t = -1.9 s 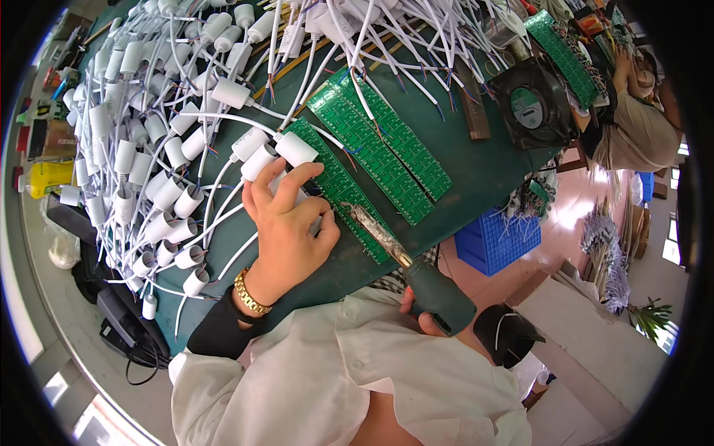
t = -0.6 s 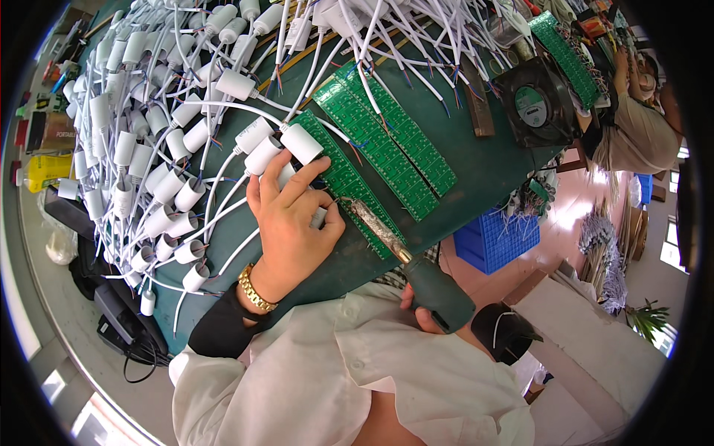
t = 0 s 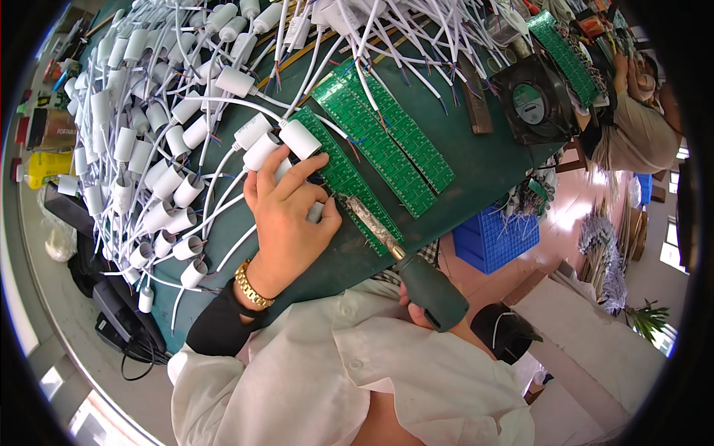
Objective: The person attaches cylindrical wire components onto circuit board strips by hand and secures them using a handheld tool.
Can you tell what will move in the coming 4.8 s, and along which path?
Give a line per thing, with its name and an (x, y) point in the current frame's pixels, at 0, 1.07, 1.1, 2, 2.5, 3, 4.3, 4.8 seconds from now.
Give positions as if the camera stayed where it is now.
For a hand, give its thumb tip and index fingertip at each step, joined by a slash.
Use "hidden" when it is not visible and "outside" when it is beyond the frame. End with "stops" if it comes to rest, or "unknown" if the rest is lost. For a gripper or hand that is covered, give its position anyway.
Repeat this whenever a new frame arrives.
green soldering gun: (418, 275) (420, 271) (419, 271) (444, 258) (460, 255) (465, 254) (466, 247) (448, 264)
white wired lamp socket: (314, 210) (313, 208) (311, 208) (310, 209) (299, 212) hidden (297, 187) (297, 187)
white wired lamp socket: hidden hidden hidden hidden hidden hidden (99, 78) (307, 238)
left hand: (318, 202)/(317, 205) (320, 200)/(319, 202) (320, 199)/(319, 202) (325, 197)/(324, 199) (325, 213)/(322, 197) (320, 209)/(334, 185) (98, 83)/(86, 71) (325, 231)/(326, 221)
right hand: (406, 285)/(409, 288) (410, 306)/(405, 288) (409, 306)/(405, 288) (418, 280)/(417, 270) (433, 295)/(428, 255) (444, 290)/(437, 252) (445, 287)/(434, 249) (423, 303)/(418, 262)

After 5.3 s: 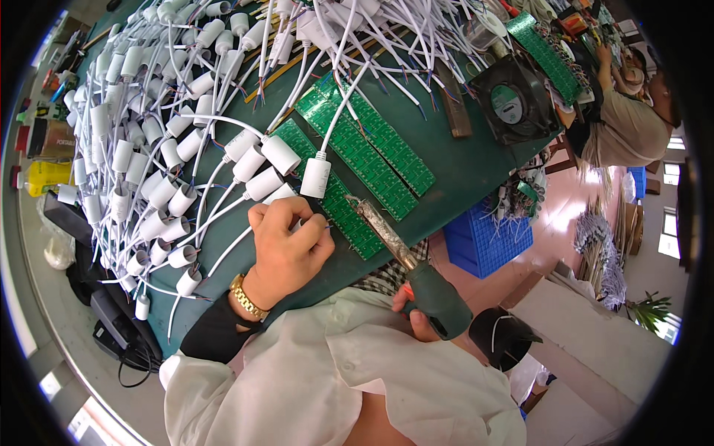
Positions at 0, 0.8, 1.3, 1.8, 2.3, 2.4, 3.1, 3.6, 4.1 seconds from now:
green soldering gun: (425, 281) (406, 289) (418, 289) (427, 279) (417, 285) (415, 284) (424, 283) (423, 272) (410, 265)
left hand: (319, 231)/(322, 224) (316, 225)/(318, 216) (318, 222)/(319, 215) (317, 225)/(317, 215) (318, 222)/(318, 217) (318, 222)/(317, 217) (317, 221)/(316, 218) (300, 249)/(314, 226) (226, 60)/(218, 55)
right hand: (407, 314)/(396, 297) (390, 314)/(392, 298) (391, 310)/(393, 306) (415, 319)/(408, 287) (407, 302)/(400, 292) (406, 295)/(401, 298) (407, 300)/(406, 296) (402, 297)/(401, 282) (402, 290)/(394, 271)

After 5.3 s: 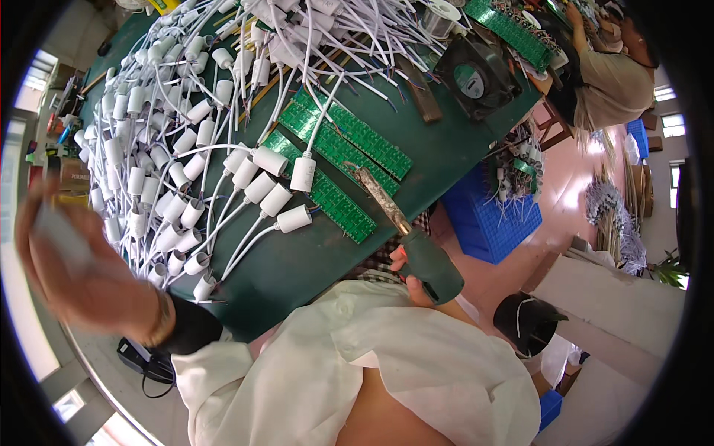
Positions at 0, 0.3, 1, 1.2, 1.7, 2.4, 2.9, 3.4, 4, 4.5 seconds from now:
green soldering gun: (422, 250) (416, 253) (408, 266) (408, 265) (409, 272) (417, 280) (425, 286) stops
white wired lamp socket: (61, 236) (302, 261) (313, 238) (313, 238) (308, 237) (219, 270) (314, 240) stops
left hand: (49, 226)/(41, 189) (311, 253)/(309, 242) (316, 236)/(316, 223) (315, 234)/(316, 224) (316, 233)/(316, 228) (225, 274)/(223, 262) (321, 233)/(321, 227) stops
right hand: (411, 276)/(403, 248) (405, 281)/(399, 252) (393, 287)/(392, 271) (394, 283)/(395, 267) (395, 291)/(393, 273) (406, 278)/(397, 284) (412, 291)/(408, 289) (420, 311)/(411, 293) (413, 323)/(410, 302) (412, 319)/(409, 302)

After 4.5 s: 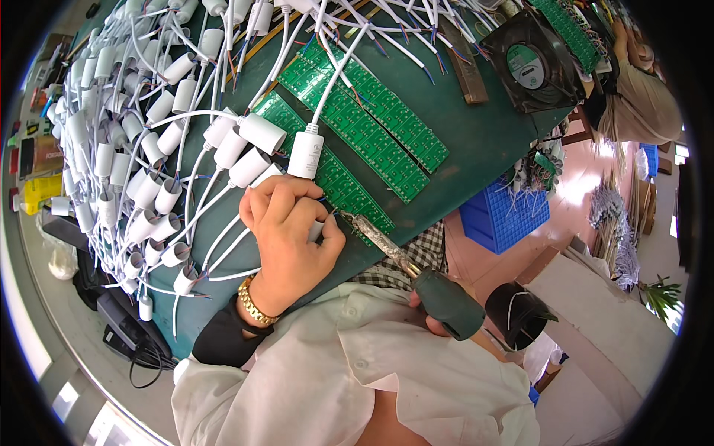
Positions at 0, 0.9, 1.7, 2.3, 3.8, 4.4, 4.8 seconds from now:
green soldering gun: (433, 288) (442, 283) (466, 263) (444, 267) (436, 277) (428, 294) (430, 293)
white wired lamp socket: hidden hidden (161, 104) (114, 262) (318, 248) (321, 249) (325, 247)
left hand: (322, 220)/(320, 220) (323, 218)/(321, 219) (165, 102)/(159, 97) (152, 255)/(156, 245) (329, 233)/(332, 235) stops
right hand: (413, 318)/(412, 300) (421, 296)/(412, 293) (447, 307)/(438, 269) (424, 301)/(417, 283) (415, 297)/(417, 281) (419, 323)/(412, 303) (420, 324)/(416, 302)

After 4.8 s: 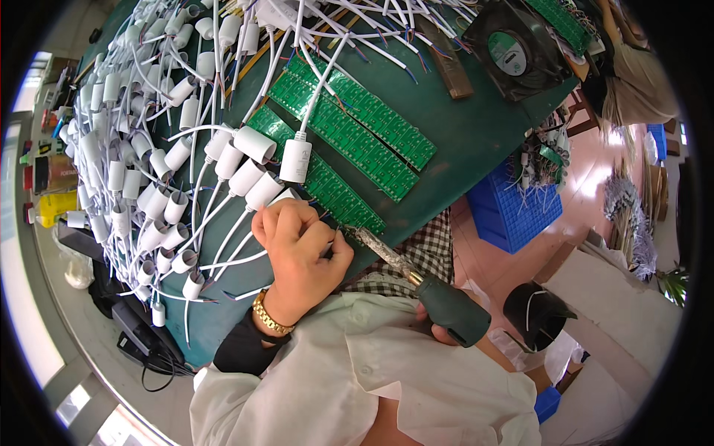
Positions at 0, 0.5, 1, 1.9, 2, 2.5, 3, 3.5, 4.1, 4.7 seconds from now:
green soldering gun: (436, 294) (456, 291) (457, 288) (451, 294) (451, 295) (442, 291) (461, 289) (449, 290) (443, 291) (445, 295)
left hand: (330, 238)/(327, 240) (336, 236)/(331, 240) (334, 233)/(330, 229) (335, 231)/(332, 226) stops
right hand: (427, 326)/(422, 304) (429, 317)/(429, 304) (437, 326)/(427, 305) (427, 328)/(427, 305) (429, 326)/(428, 303) (427, 314)/(431, 300) (433, 313)/(439, 298) (424, 316)/(430, 301) (431, 311)/(432, 297) (436, 326)/(427, 296)

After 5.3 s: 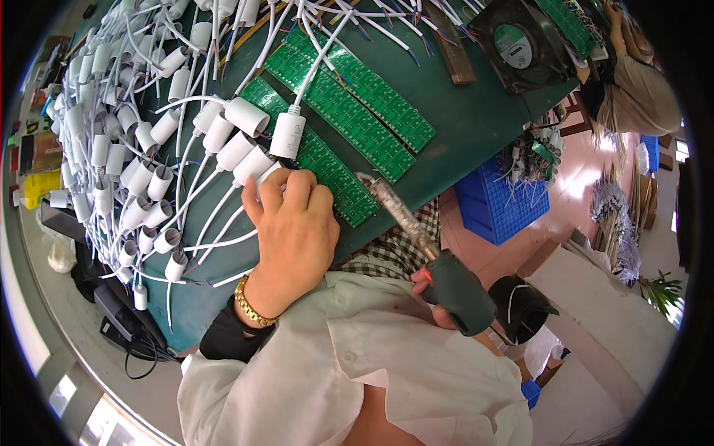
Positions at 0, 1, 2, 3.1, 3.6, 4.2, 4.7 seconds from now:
green soldering gun: (448, 273) (435, 211) (434, 203) (461, 214) (464, 233) (453, 283) (441, 293)
white wired lamp socket: (165, 126) (165, 126) (173, 123) (329, 243) (333, 242) (327, 239) (325, 238)
left hand: (322, 209)/(324, 197) (326, 209)/(325, 195) (171, 137)/(161, 116) (339, 249)/(340, 238) (337, 228)/(338, 219) (334, 226)/(332, 225) (335, 226)/(332, 224)
right hand: (423, 305)/(419, 279) (421, 256)/(391, 216) (421, 240)/(396, 207) (444, 260)/(418, 218) (453, 277)/(429, 238) (423, 303)/(419, 287) (417, 314)/(425, 300)

